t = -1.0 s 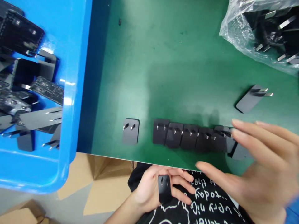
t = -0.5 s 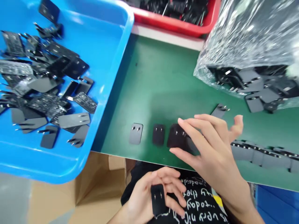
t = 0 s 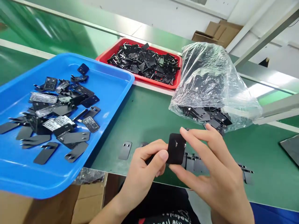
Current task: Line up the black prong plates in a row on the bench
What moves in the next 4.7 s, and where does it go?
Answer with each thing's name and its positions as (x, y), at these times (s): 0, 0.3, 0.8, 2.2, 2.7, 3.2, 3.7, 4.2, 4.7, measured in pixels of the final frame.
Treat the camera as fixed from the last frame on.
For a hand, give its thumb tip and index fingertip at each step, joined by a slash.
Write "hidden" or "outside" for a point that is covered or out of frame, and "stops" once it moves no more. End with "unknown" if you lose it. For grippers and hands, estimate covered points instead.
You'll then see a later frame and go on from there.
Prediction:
black prong plate: (176, 149) (183, 155) (184, 180) (155, 177) (164, 192) hidden hidden hidden hidden
black prong plate: hidden hidden hidden hidden hidden (186, 155) (186, 155) (188, 151) (192, 163)
bunch of black prong plates: (150, 160) (154, 166) (162, 190) (144, 199) (159, 201) (168, 207) (174, 206) (178, 203) (175, 177)
left hand: (168, 151)/(179, 153) (170, 156)/(178, 171) (160, 156)/(182, 160) (144, 196)/(159, 188) (156, 196)/(168, 188) (171, 200)/(173, 203) (175, 196)/(180, 199) (177, 192)/(186, 197) (191, 183)/(188, 169)
right hand: (176, 158)/(180, 133) (177, 167)/(190, 135) (180, 214)/(184, 158) (159, 183)/(154, 173) (169, 180)/(165, 170) (202, 192)/(200, 191) (185, 180)/(185, 168) (185, 159)/(193, 139) (193, 174)/(212, 147)

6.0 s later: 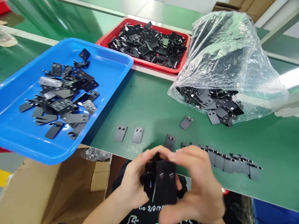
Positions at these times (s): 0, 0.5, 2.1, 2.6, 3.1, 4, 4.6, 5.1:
black prong plate: hidden (257, 169) (257, 169) (257, 169) (257, 169) (257, 169) (257, 169) (225, 165)
bunch of black prong plates: (153, 179) (162, 196) (197, 191) (192, 187) (191, 189) (189, 192) (189, 188) (194, 188)
left hand: (152, 154)/(169, 160) (167, 178)/(170, 186) (192, 180)/(203, 188) (190, 179)/(198, 188) unknown
right hand: (161, 219)/(165, 167) (189, 178)/(189, 170) (221, 188)/(210, 174) (211, 193)/(199, 177) (236, 190)/(226, 180) (221, 178)/(220, 170) (238, 176)/(242, 168) (230, 168)/(242, 152)

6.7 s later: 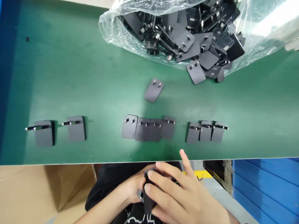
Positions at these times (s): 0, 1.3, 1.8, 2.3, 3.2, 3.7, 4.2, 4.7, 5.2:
black prong plate: (44, 133) (44, 133) (44, 133) (44, 133) (44, 133) (44, 133) (55, 132) (65, 131) (101, 130)
black prong plate: (76, 128) (76, 128) (76, 128) (76, 128) (76, 128) (76, 128) (78, 129) (80, 130) (112, 133)
black prong plate: (194, 133) (194, 133) (194, 133) (194, 133) (194, 133) (194, 133) (194, 133) (194, 133) (149, 137)
black prong plate: (206, 131) (206, 131) (206, 131) (206, 131) (206, 131) (206, 131) (206, 131) (194, 134) (161, 130)
black prong plate: (218, 132) (218, 132) (218, 132) (218, 132) (218, 132) (218, 132) (218, 132) (207, 134) (174, 126)
black prong plate: (168, 127) (168, 127) (168, 127) (157, 188) hidden hidden hidden hidden hidden
black prong plate: (155, 130) (142, 192) hidden hidden hidden hidden hidden hidden hidden
bunch of black prong plates: (146, 193) (140, 183) (144, 186) (148, 189) outside hidden hidden hidden hidden
left hand: (146, 187)/(166, 176) (130, 205)/(148, 182) unknown
right hand: (154, 206)/(148, 190) (140, 205)/(142, 193) (166, 173)/(161, 162) (166, 203)/(156, 187) outside/(152, 223) unknown

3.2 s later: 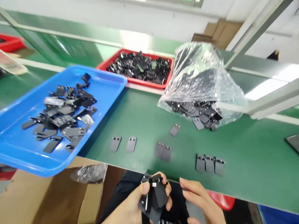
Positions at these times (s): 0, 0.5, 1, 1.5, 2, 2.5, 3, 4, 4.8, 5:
black prong plate: (115, 144) (115, 144) (119, 143) (123, 143) (143, 146) (142, 143) (144, 141) (144, 144) stops
black prong plate: (131, 144) (131, 144) (132, 144) (132, 143) (150, 149) (150, 145) (152, 145) (150, 146) (150, 149) (150, 149)
black prong plate: (175, 130) (175, 130) (175, 130) (175, 130) (175, 130) (191, 125) (197, 149) (199, 155) (202, 152) hidden
black prong plate: (200, 163) (200, 163) (200, 163) (200, 163) (173, 156) stops
black prong plate: (210, 164) (210, 164) (210, 164) (204, 160) (181, 152) (183, 154) stops
black prong plate: (220, 167) (220, 167) (220, 167) (214, 162) (189, 151) (190, 150) (190, 150) (192, 155) (192, 155) hidden
left hand: (146, 183)/(161, 181) (146, 45)/(149, 54) (137, 140)/(141, 128) (123, 161)/(129, 146) (148, 166)/(154, 153) (153, 166)/(157, 153) (154, 163)/(160, 153) (170, 178)/(174, 166) (177, 177)/(182, 178) (174, 186)/(180, 190)

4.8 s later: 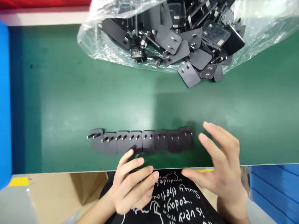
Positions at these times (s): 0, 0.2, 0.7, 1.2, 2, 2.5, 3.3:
black prong plate: (186, 138) hidden hidden hidden (128, 154) (138, 151) hidden
black prong plate: (149, 141) (149, 141) (153, 161) (156, 166) (58, 186) (39, 184) hidden
black prong plate: (161, 141) (161, 141) hidden hidden (107, 153) (106, 143) (94, 179)
black prong plate: (174, 141) hidden hidden hidden (109, 164) (92, 167) hidden
left hand: (149, 181)/(158, 177) (142, 199)/(154, 194) (130, 208)/(138, 205) (127, 211)/(137, 211) outside/(81, 165) unknown
right hand: (182, 167)/(195, 135) (153, 166)/(155, 131) (146, 175)/(146, 149) (148, 180)/(150, 158) unknown

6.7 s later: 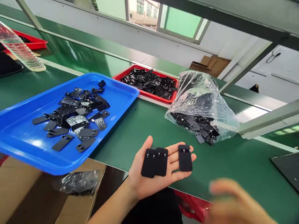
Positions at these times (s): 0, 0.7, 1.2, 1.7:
black prong plate: (149, 163) (158, 163) (155, 163) (147, 164)
black prong plate: (161, 161) (170, 162) (210, 70) hidden
left hand: (155, 136)/(185, 143) (160, 139)/(180, 150) (156, 137)/(184, 142) (148, 136)/(178, 141)
right hand: (194, 201)/(191, 182) (168, 179)/(171, 145) (193, 93)/(209, 55) (187, 155)/(190, 134)

